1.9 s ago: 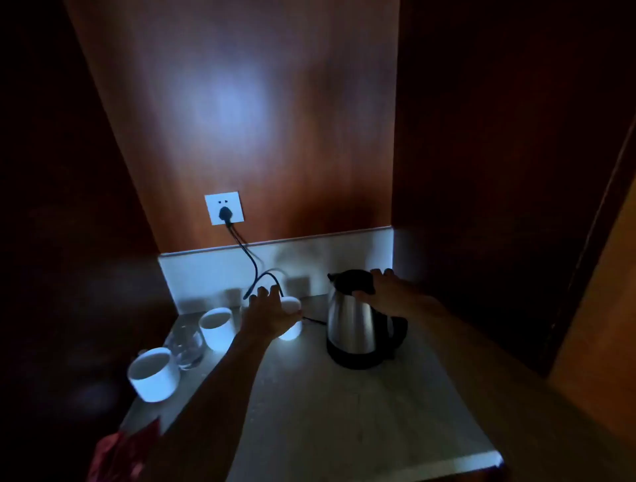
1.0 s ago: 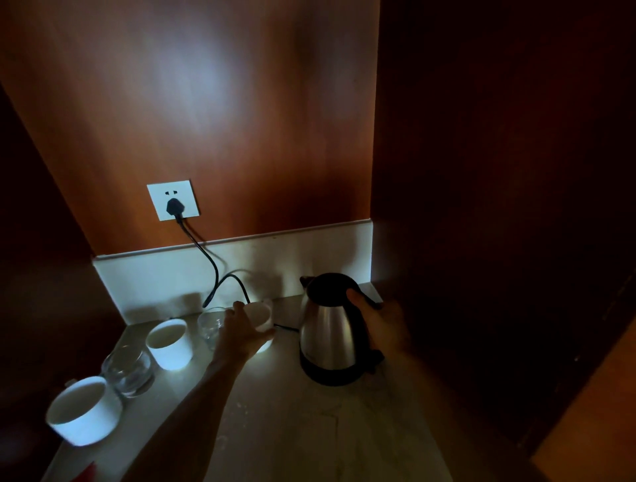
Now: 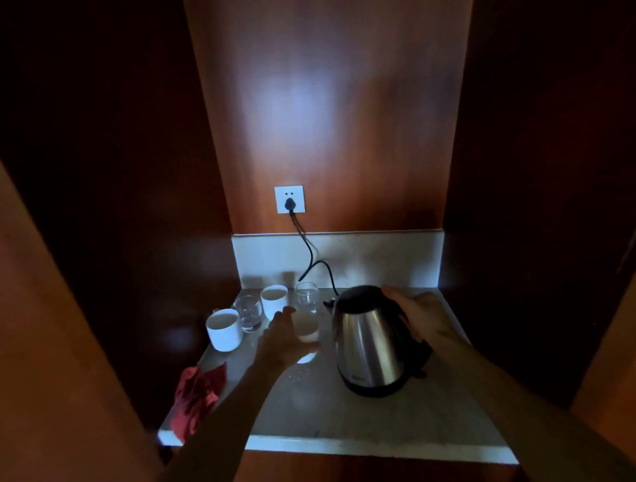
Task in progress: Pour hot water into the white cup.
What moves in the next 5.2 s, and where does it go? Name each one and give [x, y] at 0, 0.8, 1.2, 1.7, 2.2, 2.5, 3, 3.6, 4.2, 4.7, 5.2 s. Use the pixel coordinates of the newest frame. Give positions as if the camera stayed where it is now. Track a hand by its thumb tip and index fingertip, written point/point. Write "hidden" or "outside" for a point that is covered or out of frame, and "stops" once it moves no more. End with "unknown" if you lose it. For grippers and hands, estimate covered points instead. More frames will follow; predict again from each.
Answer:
steel electric kettle: [371, 341] [372, 367] [374, 366] [371, 363] [368, 361] [367, 359] [366, 354] stops
white cup: [304, 338] [303, 361] stops
left hand: [324, 345]/[297, 315] [327, 365]/[295, 332] [319, 362]/[291, 333] [318, 362]/[293, 334] [318, 362]/[294, 334] [318, 365]/[297, 337] [317, 364]/[294, 335] stops
right hand: [381, 289]/[387, 310] [371, 306]/[382, 327] [359, 304]/[372, 319] [349, 303]/[358, 306] [340, 301]/[356, 312] [338, 298]/[364, 316] [331, 300]/[362, 314] [324, 299]/[358, 310] [320, 300]/[357, 309] stops

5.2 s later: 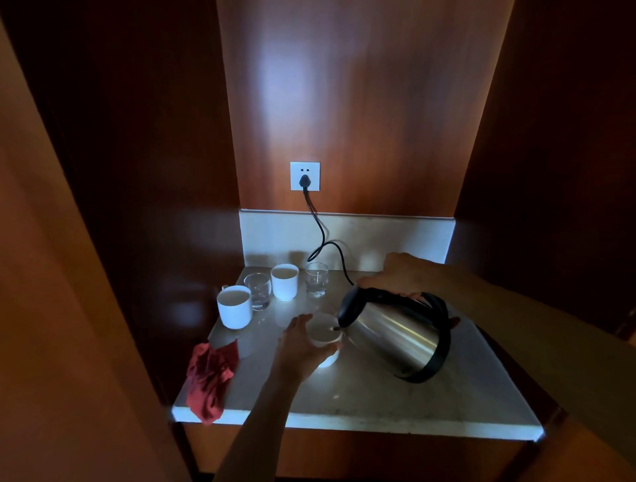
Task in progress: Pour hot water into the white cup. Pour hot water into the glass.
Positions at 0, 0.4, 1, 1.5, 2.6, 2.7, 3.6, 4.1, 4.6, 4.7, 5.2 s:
steel electric kettle: [396, 333] [397, 342] [402, 307] [426, 287] [417, 286] stops
white cup: [322, 340] [322, 340] [326, 334] [338, 299] [345, 286] stops
left hand: [342, 343]/[313, 315] [342, 344]/[315, 315] [347, 338]/[321, 315] [361, 294]/[330, 278] [365, 283]/[337, 273] [365, 284]/[337, 272] [362, 286]/[333, 271] [339, 286]/[329, 267] [331, 281]/[316, 266] [330, 282]/[315, 264] [338, 285]/[319, 257]
right hand: [351, 279]/[384, 291] [373, 283]/[401, 301] [421, 257]/[434, 289] [449, 257]/[455, 283] [440, 256]/[439, 281] [444, 255]/[443, 286] [441, 262]/[445, 291] stops

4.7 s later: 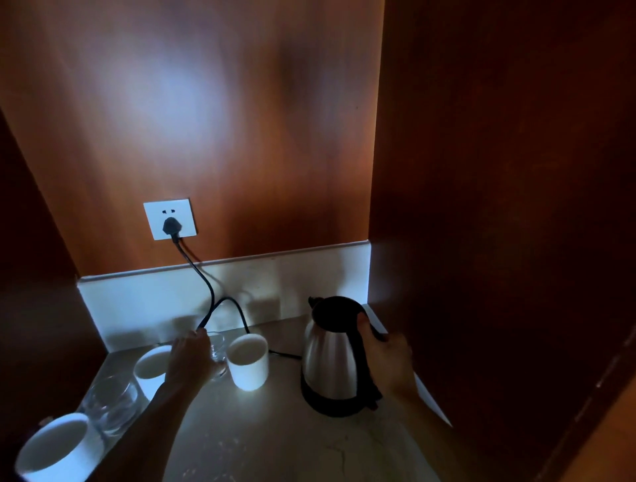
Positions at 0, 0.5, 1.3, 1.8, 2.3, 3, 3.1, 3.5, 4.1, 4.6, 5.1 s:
steel electric kettle: [334, 356] [336, 357] [341, 364] [340, 365] [337, 369] [330, 472] outside outside [316, 480] [315, 470] [316, 451]
clear drinking glass: [214, 354] [211, 357] [219, 458] [220, 459] [223, 460] [221, 466] stops
left hand: [227, 360]/[205, 338] [231, 374]/[199, 337] [244, 478]/[203, 430] [249, 476]/[198, 440] outside/[204, 431] outside/[205, 430] stops
right hand: [360, 316]/[367, 357] [361, 312]/[367, 351] [359, 315]/[363, 356] [359, 315]/[373, 353] [358, 303]/[359, 330] [302, 366]/[361, 403] [291, 379]/[352, 410] [263, 385]/[320, 412] [257, 399]/[314, 401] [235, 395]/[300, 392] [247, 379]/[297, 385]

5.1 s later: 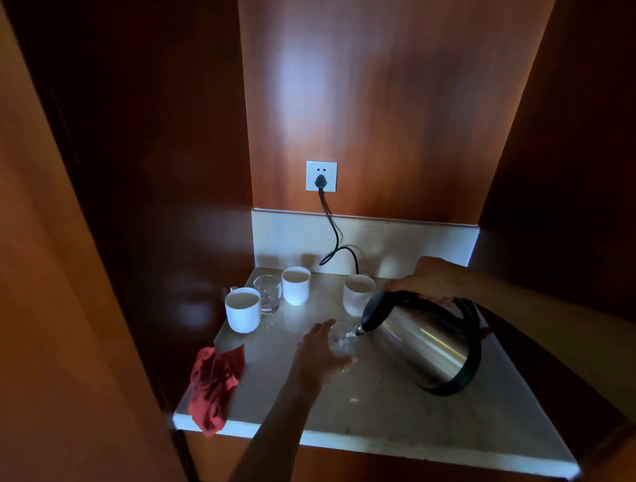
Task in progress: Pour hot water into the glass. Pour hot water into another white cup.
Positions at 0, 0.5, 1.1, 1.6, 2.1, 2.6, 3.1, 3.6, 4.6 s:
steel electric kettle: [423, 341] [424, 339] [424, 338] [415, 335] [440, 304] [437, 301] [432, 297] [431, 298] [425, 297]
clear drinking glass: [343, 343] [342, 344] [342, 344] [338, 337] [335, 292] [331, 290] [332, 287] [329, 292] [329, 292]
white cup: [296, 285] [296, 285] [296, 285] [296, 285] [296, 285] [296, 285] [296, 285] [298, 282] [319, 290]
left hand: [359, 359]/[337, 318] [359, 358]/[335, 317] [358, 356]/[335, 317] [357, 350]/[339, 321] [350, 301]/[329, 281] [341, 292]/[326, 282] [341, 288]/[325, 273] [318, 290]/[307, 268] [337, 295]/[312, 269]
right hand: [381, 282]/[415, 297] [379, 282]/[411, 296] [378, 282]/[416, 294] [416, 270]/[448, 301] [467, 269]/[469, 293] [472, 271]/[475, 292] [454, 268]/[454, 287] [452, 266]/[458, 292] [451, 256]/[466, 295]

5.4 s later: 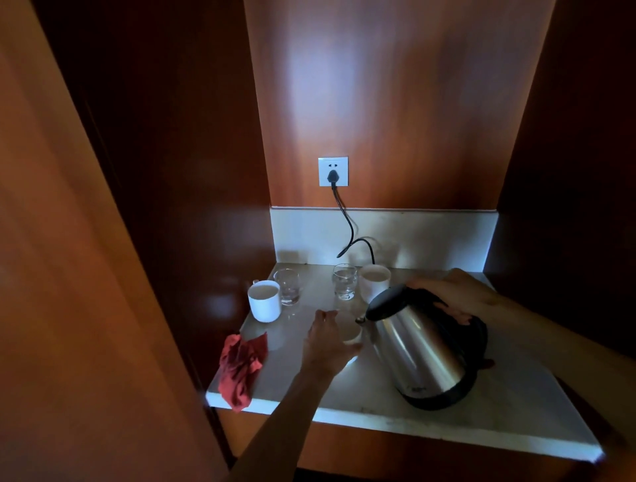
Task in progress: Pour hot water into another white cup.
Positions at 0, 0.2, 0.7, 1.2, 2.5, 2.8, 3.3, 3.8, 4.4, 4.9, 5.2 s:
steel electric kettle: [423, 347] [419, 345] [418, 341] [417, 329] [405, 314] [405, 313] [401, 310] [400, 308] [412, 325] [413, 302] [412, 290]
white cup: [344, 339] [345, 338] [344, 338] [343, 338] [343, 339] [343, 339] [342, 339] [342, 338] [342, 338] [330, 316] [322, 282]
left hand: [366, 343]/[338, 312] [365, 343]/[337, 311] [364, 341]/[337, 311] [363, 341]/[338, 311] [365, 342]/[337, 312] [364, 340]/[335, 310] [363, 341]/[336, 310] [363, 342]/[335, 312] [362, 343]/[338, 312] [352, 309]/[324, 290] [342, 281]/[317, 270]
right hand: [405, 280]/[426, 299] [395, 280]/[418, 298] [387, 279]/[419, 296] [371, 272]/[407, 286] [352, 275]/[385, 273] [347, 274]/[381, 272] [340, 274]/[362, 273] [343, 279]/[374, 271] [366, 269]/[404, 282] [429, 247]/[461, 282] [430, 240]/[455, 272]

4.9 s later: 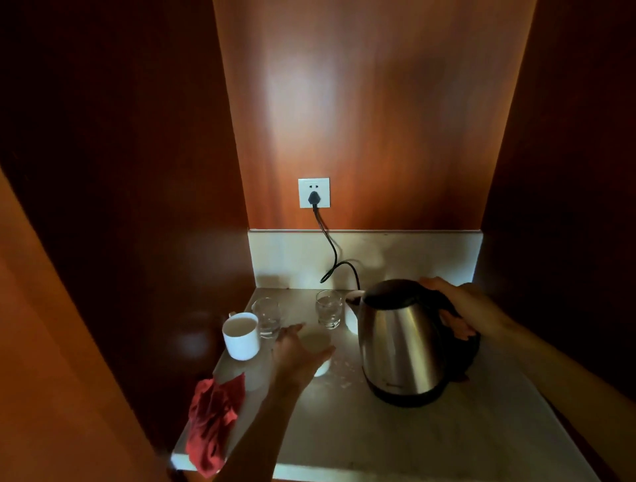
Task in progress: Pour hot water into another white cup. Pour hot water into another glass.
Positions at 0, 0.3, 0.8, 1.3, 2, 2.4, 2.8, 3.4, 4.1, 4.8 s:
steel electric kettle: [404, 343] [402, 327] [390, 313] [361, 308] [348, 317] [357, 316] [379, 351] [411, 400] [404, 398] [398, 383]
white cup: [314, 354] [304, 314] stops
clear drinking glass: [266, 317] [266, 317] [266, 317] [266, 317] [267, 307] [288, 298] [315, 360] [322, 391] [316, 393] [316, 394]
left hand: [338, 347]/[307, 324] [326, 312]/[299, 300] [314, 330]/[307, 318] [319, 303]/[291, 289] [279, 303]/[266, 289] [302, 301]/[285, 282] [331, 372]/[307, 337] [341, 401]/[308, 357] [336, 402]/[310, 376] [333, 404]/[309, 369]
right hand: [419, 281]/[455, 319] [419, 272]/[448, 308] [413, 264]/[436, 297] [382, 261]/[402, 291] [373, 264]/[391, 297] [385, 262]/[404, 297] [404, 282]/[432, 328] [411, 313]/[451, 357] [368, 322]/[403, 342] [344, 323]/[383, 332]

